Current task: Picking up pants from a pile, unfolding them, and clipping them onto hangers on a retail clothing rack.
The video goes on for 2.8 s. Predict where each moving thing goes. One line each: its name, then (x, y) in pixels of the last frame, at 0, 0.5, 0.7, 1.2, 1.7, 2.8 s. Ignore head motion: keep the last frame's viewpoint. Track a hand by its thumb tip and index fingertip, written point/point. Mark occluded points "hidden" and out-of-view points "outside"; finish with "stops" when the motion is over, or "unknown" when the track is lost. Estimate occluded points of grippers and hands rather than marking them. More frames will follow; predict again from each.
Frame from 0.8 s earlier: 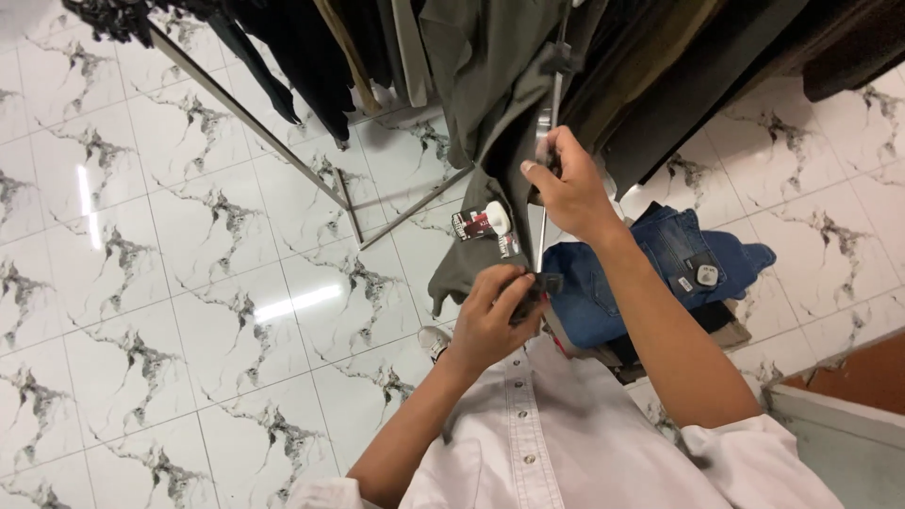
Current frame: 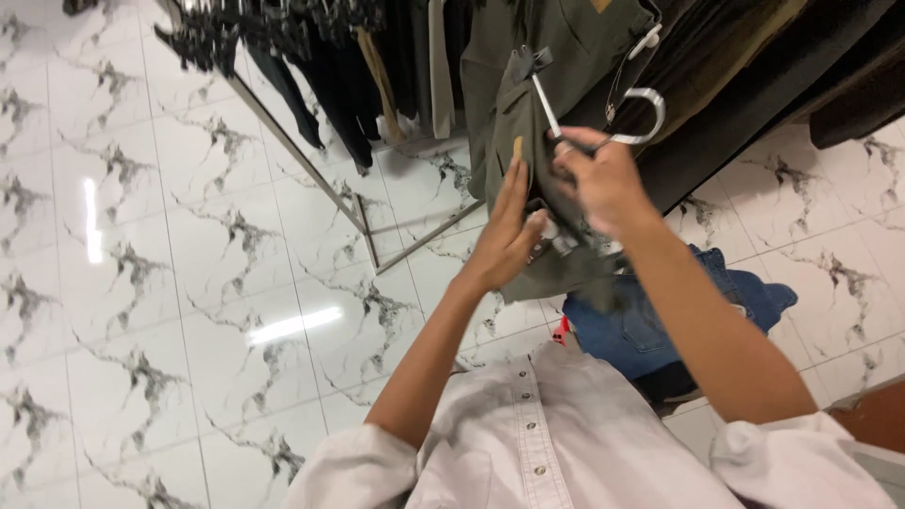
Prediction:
olive green pants: (534, 177) (537, 98) (538, 54) outside outside (530, 34)
metal clip hanger: (568, 158) (588, 73) (570, 22) outside outside outside
left hand: (544, 214)/(519, 163) (494, 211)/(494, 191) (515, 147)/(501, 123) outside (557, 16)/outside (516, 123)/(507, 99)
right hand: (557, 145)/(554, 127) (583, 38)/(580, 25) outside outside outside (528, 68)/(539, 78)

